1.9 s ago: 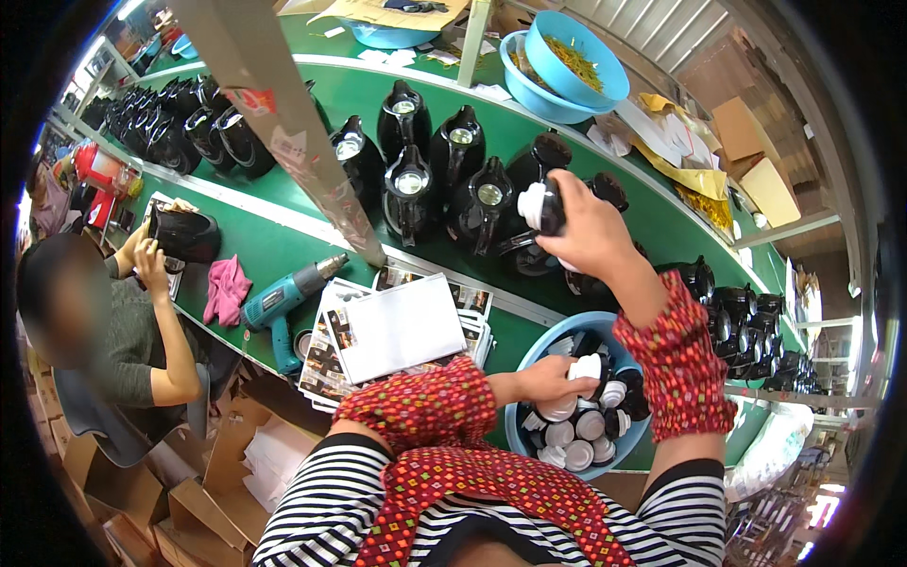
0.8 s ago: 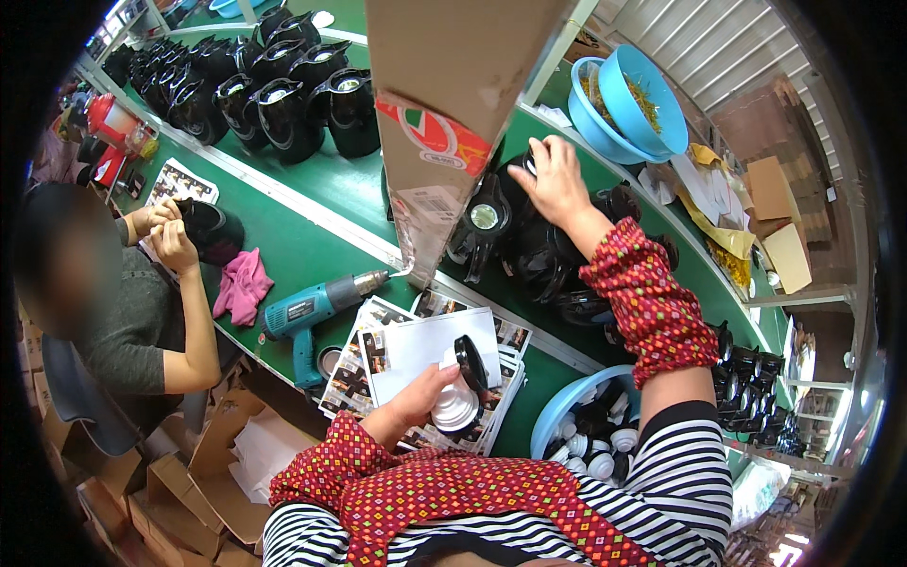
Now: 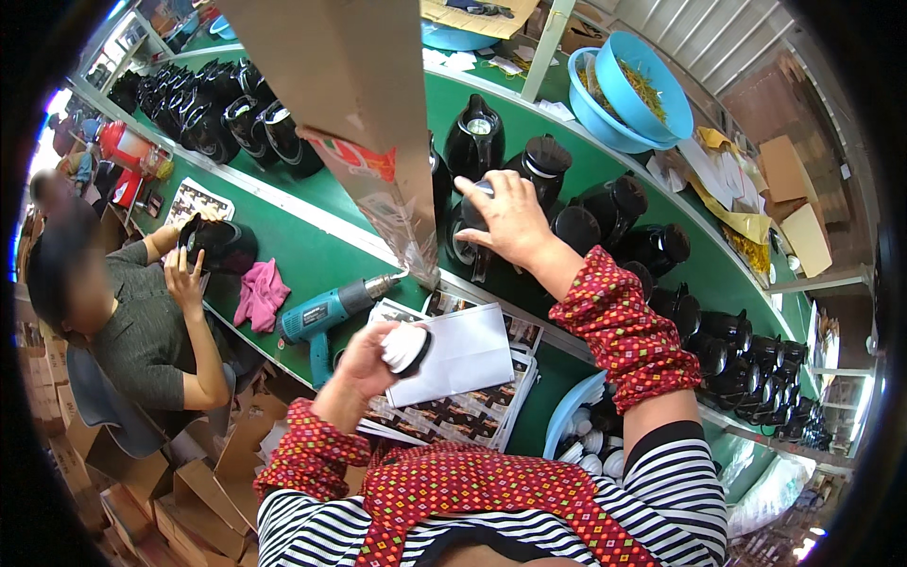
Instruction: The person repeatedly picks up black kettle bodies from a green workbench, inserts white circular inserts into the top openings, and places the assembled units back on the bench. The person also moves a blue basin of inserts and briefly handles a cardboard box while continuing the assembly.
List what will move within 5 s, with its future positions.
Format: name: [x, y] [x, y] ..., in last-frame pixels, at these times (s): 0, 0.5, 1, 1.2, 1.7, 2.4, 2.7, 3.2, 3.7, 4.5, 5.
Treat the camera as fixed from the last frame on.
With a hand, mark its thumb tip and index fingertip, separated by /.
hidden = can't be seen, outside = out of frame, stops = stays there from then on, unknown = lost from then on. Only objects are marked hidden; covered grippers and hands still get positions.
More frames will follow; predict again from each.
black and white kettle lid: [575, 228] [575, 228] [570, 223] [573, 225] [582, 227] [582, 228] [582, 234] [579, 233] [585, 239] [597, 249] [597, 249]
black and white kettle lid: [478, 203] [490, 207] [494, 214] [494, 214] [494, 214] [494, 214] [494, 214] [494, 214] [493, 214] [504, 218] [509, 224]
black and white kettle lid: [407, 349] [414, 153] [426, 163] stops
left hand: [394, 320]/[422, 325] [415, 166]/[423, 132] [374, 164]/[364, 128] [373, 294]/[338, 274] [570, 308]/[553, 274] [567, 293]/[557, 284] [566, 294]/[556, 284] [565, 296]/[555, 288] [519, 265]/[499, 252] [525, 272]/[506, 261] [526, 274]/[508, 264]
right hand: [462, 234]/[461, 181] [483, 216]/[504, 177] [560, 237]/[587, 210] [569, 257]/[575, 203] [580, 260]/[573, 206] [591, 260]/[574, 207] [584, 258]/[572, 209] [551, 227]/[596, 211] [497, 230]/[503, 190] [502, 236]/[502, 175] [523, 232]/[509, 178]

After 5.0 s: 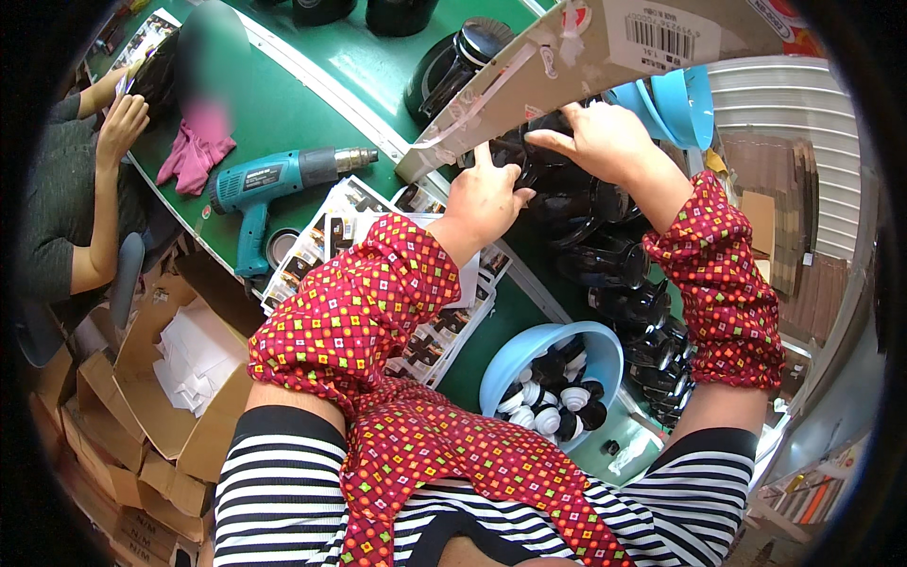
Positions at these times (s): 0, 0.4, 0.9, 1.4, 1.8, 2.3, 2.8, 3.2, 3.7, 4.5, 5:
black and white kettle lid: [548, 139] [554, 138] [555, 142] [560, 143] [559, 139] [568, 143] [605, 150] stops
left hand: [528, 199]/[510, 181] [532, 199]/[509, 184] [532, 199]/[510, 185] [528, 201]/[512, 183] [526, 203]/[507, 188] [531, 203]/[515, 185] [571, 198]/[584, 161] [574, 188]/[585, 155] [574, 186]/[586, 164] [572, 191]/[583, 172] [572, 193]/[584, 171]
right hand: [547, 155]/[551, 95] [532, 137]/[549, 104] [563, 169]/[543, 109] [535, 165]/[526, 114] [512, 150]/[540, 112] [520, 129]/[560, 127] [588, 94]/[614, 110] [609, 143]/[596, 97] [617, 149]/[593, 104] [620, 150]/[597, 113] [598, 123]/[619, 98]

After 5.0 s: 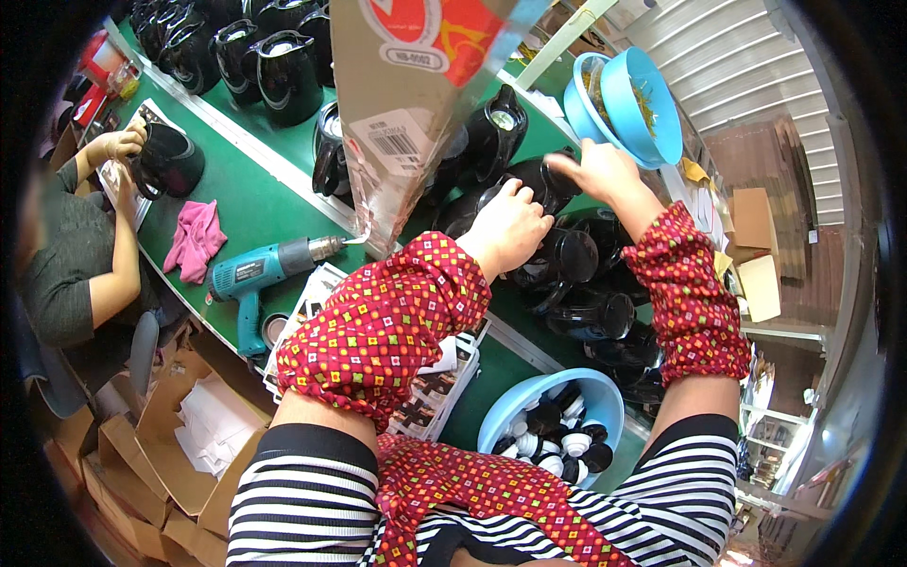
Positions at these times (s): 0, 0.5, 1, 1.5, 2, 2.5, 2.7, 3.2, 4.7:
left hand: [534, 246]/[543, 223] [538, 246]/[548, 222] [538, 247]/[548, 224] [544, 256]/[558, 216] [487, 270]/[461, 209] [484, 271]/[459, 233] [486, 273]/[461, 235] [495, 261]/[455, 190] [500, 265]/[468, 220]
right hand: [549, 174]/[568, 143] [572, 206]/[554, 150] [549, 191]/[566, 146] [491, 130]/[538, 124] [429, 152]/[425, 125] [436, 139]/[459, 96] [442, 175]/[444, 119] [437, 163]/[453, 130] [471, 179]/[439, 130]

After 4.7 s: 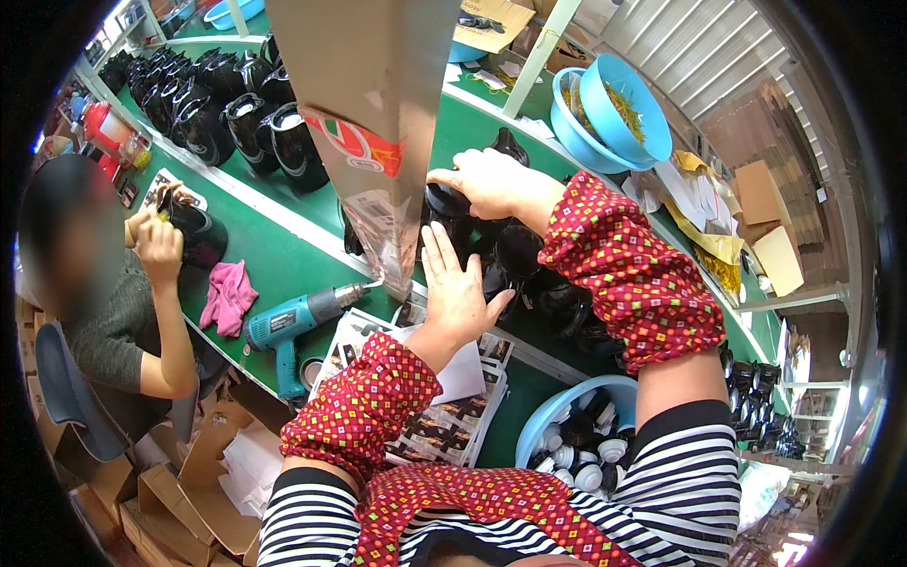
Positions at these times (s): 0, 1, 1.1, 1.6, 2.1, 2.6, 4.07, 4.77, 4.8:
black and white kettle lid: [448, 196] [446, 206] [451, 206] [450, 195] [478, 208] stops
black and white kettle lid: hidden hidden hidden hidden [600, 405] hidden hidden [524, 166] [523, 166]
black and white kettle lid: hidden hidden hidden hidden [562, 408] hidden [397, 186] hidden hidden
left hand: [507, 292]/[472, 255] [486, 263]/[439, 237] [491, 266]/[443, 238] [478, 264]/[442, 234] [548, 435]/[559, 419] [555, 427]/[573, 407] [398, 224]/[402, 170] [414, 213]/[398, 167] [413, 213]/[396, 168]
right hand: [468, 217]/[432, 177] [436, 224]/[432, 181] [443, 219]/[437, 180] [429, 186]/[460, 164] [590, 426]/[599, 412] [556, 432]/[564, 404] [529, 177]/[510, 150] stops

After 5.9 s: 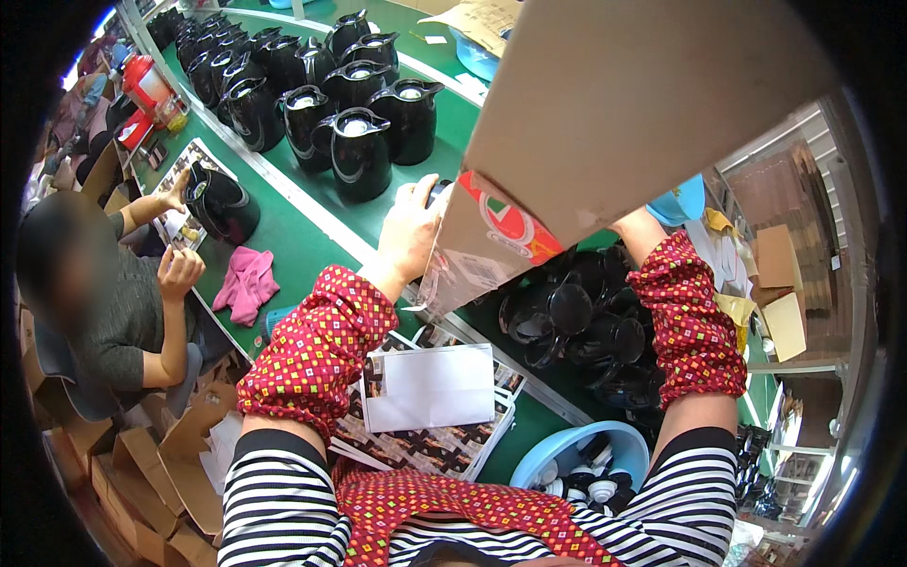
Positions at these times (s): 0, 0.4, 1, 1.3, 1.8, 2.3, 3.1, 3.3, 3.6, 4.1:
black and white kettle lid: [441, 194] [425, 195] hidden hidden hidden [431, 216] [435, 216] stops
left hand: [436, 230]/[454, 187] [427, 226]/[443, 196] [455, 240]/[448, 188] [460, 238]/[445, 185] [453, 244]/[435, 184] [454, 262]/[415, 211] [459, 258]/[413, 211] [460, 260]/[414, 212] [467, 261]/[414, 210] [470, 267]/[415, 212]
right hand: [566, 207]/[577, 174] [553, 208]/[562, 169] [547, 207]/[581, 196] [556, 234]/[558, 190] [540, 198]/[572, 187] [423, 238]/[428, 186] [431, 227]/[435, 169] [441, 232]/[445, 180] [450, 232]/[450, 189] [448, 240]/[439, 189]

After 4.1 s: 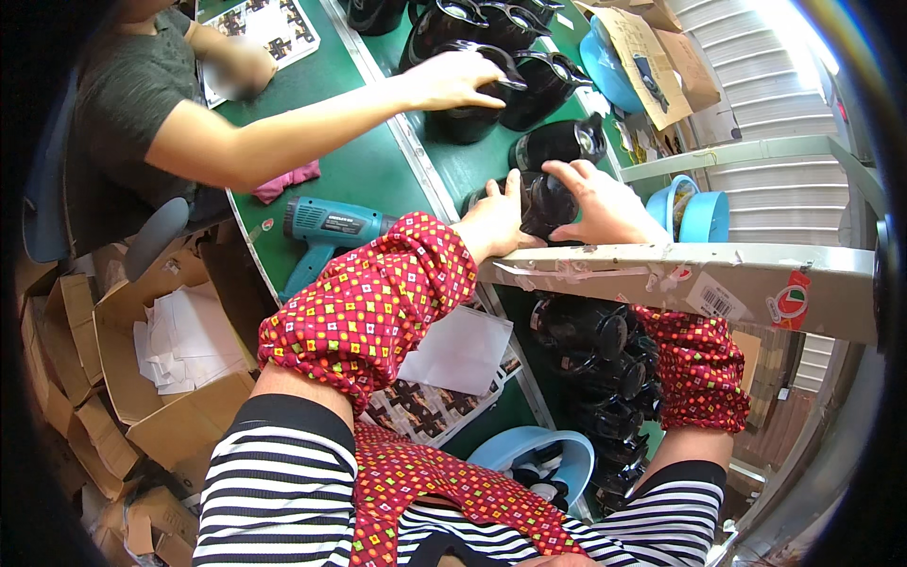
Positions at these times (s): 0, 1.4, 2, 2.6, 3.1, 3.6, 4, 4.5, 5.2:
black and white kettle lid: hidden hidden hidden hidden [567, 455] [637, 216] [592, 142] [605, 149] [600, 156]
black and white kettle lid: hidden hidden hidden [501, 476] [509, 489] [419, 368] [404, 266] hidden hidden
left hand: [536, 249]/[506, 169] [521, 250]/[509, 170] [482, 205]/[479, 178] [479, 484]/[490, 478] [495, 503]/[514, 486] [435, 370]/[443, 361] [424, 246]/[419, 252] [571, 176]/[570, 129] [580, 187]/[579, 139]
right hand: [545, 219]/[561, 169] [526, 210]/[542, 178] [608, 280]/[625, 254] [527, 445]/[539, 427] [556, 461]/[579, 442] [626, 230]/[650, 197] [596, 173]/[582, 123] [596, 164]/[605, 129] [603, 174]/[596, 137]

